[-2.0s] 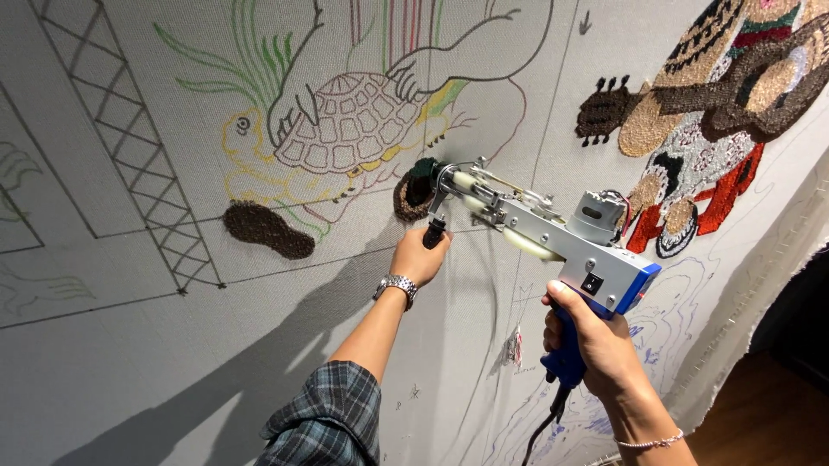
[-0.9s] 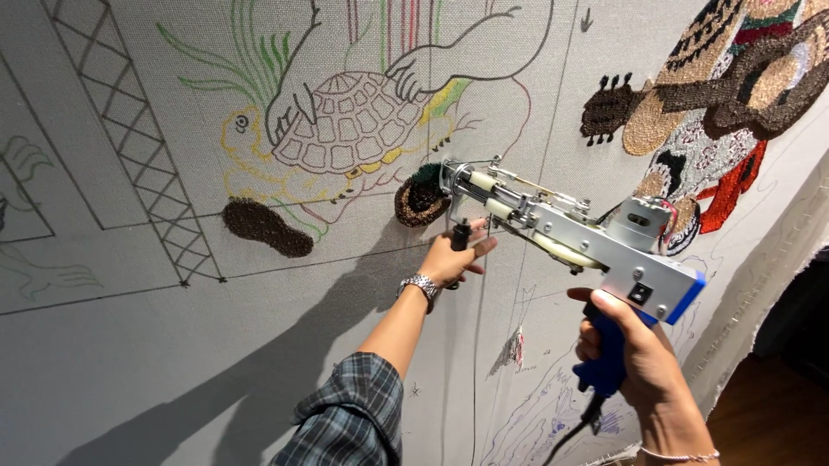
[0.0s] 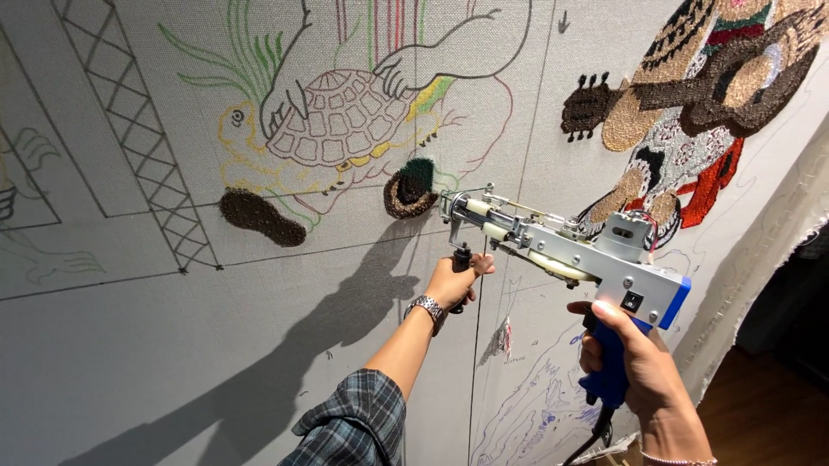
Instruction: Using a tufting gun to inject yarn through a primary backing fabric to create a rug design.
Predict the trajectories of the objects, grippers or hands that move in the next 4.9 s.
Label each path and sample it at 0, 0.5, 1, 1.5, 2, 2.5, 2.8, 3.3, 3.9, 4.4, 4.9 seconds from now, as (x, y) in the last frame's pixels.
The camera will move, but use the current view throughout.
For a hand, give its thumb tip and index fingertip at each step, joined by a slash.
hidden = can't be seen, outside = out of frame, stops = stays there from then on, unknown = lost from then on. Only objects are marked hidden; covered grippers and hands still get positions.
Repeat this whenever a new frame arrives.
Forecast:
silver and blue tufting gun: (580, 258) (575, 257) (567, 257) (535, 249) (534, 254) (532, 256) (533, 252) (534, 251) (535, 245) (538, 242) (541, 240)
left hand: (493, 257)/(485, 266) (487, 256)/(480, 263) (479, 253)/(473, 261) (449, 244)/(448, 250) (444, 244)/(436, 261) (443, 244)/(435, 260) (443, 240)/(433, 258) (441, 238)/(432, 253) (441, 233)/(431, 251) (441, 229)/(434, 243) (443, 227)/(432, 240)
right hand: (598, 305)/(575, 308) (591, 302)/(569, 307) (576, 301)/(558, 306) (531, 290)/(523, 298) (523, 295)/(524, 311) (523, 295)/(522, 313) (524, 291)/(519, 308) (526, 290)/(521, 309) (529, 285)/(522, 301) (530, 280)/(523, 298) (533, 279)/(525, 297)

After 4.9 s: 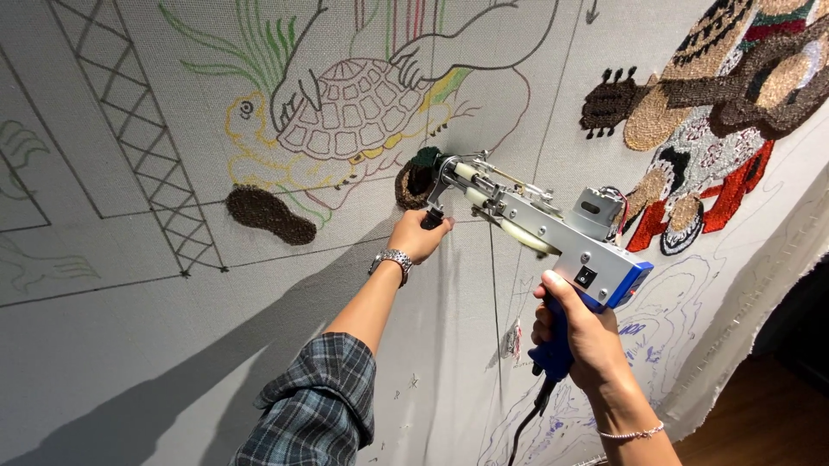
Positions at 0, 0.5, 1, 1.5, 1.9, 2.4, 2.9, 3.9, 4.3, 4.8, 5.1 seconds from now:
silver and blue tufting gun: (556, 238) (556, 237) (558, 236) (600, 243) (614, 255) (593, 260) (590, 260) (543, 257) (544, 255) (548, 251) (551, 248)
left hand: (454, 222)/(442, 236) (455, 220)/(444, 233) (454, 217)/(443, 229) (494, 239)/(504, 232) (514, 255)/(512, 258) (506, 259)/(498, 269) (503, 260)/(496, 269) (446, 239)/(440, 250) (446, 238)/(439, 249) (449, 232)/(440, 245) (449, 228)/(443, 242)
right hand: (549, 277)/(539, 295) (550, 277)/(540, 295) (552, 277)/(541, 294) (613, 296)/(583, 295) (629, 311)/(598, 304) (607, 312)/(584, 311) (602, 312)/(579, 312) (537, 297)/(529, 311) (538, 296)/(530, 313) (541, 290)/(534, 309) (543, 288)/(530, 302)

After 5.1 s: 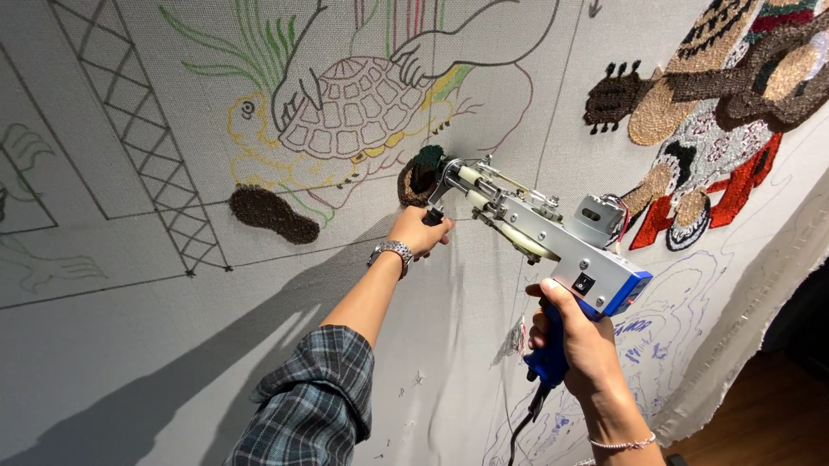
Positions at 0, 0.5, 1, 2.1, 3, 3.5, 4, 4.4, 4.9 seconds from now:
silver and blue tufting gun: (556, 243) (557, 238) (563, 240) (612, 278) (611, 275) (610, 278) (601, 288) (542, 306) (390, 349)
left hand: (452, 223)/(446, 238) (453, 219)/(446, 232) (457, 217)/(450, 231) (451, 193)/(441, 190) (447, 189)/(439, 192) (449, 219)/(441, 225) (500, 294)/(487, 280) (453, 323)/(456, 325) (346, 402)/(356, 397)
right hand: (546, 284)/(534, 299) (548, 279)/(539, 296) (554, 284)/(542, 298) (629, 333)/(600, 326) (628, 330)/(603, 327) (627, 333)/(599, 330) (628, 345)/(596, 341) (600, 338)/(568, 343) (461, 232)/(473, 187)

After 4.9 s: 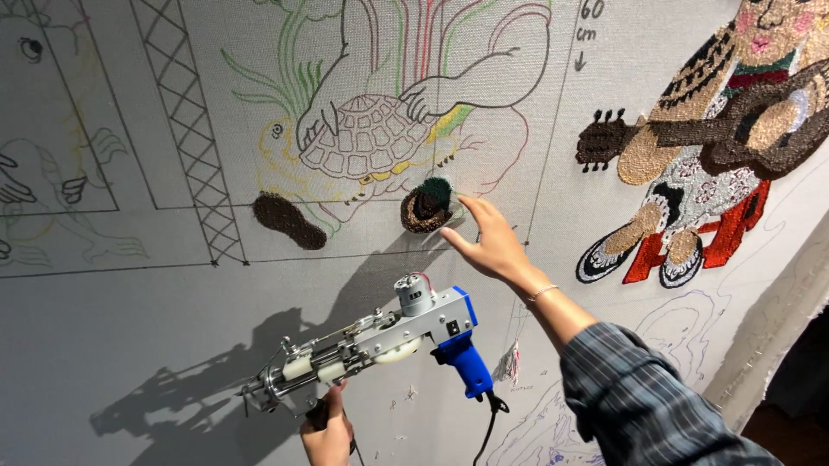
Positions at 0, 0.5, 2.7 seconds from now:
silver and blue tufting gun: (382, 344) (408, 367) (322, 300)
left hand: (337, 387)/(347, 385) (347, 403)/(353, 408) (271, 340)/(284, 338)
right hand: (446, 235)/(461, 199) (438, 231)/(456, 189) (708, 456)/(688, 449)

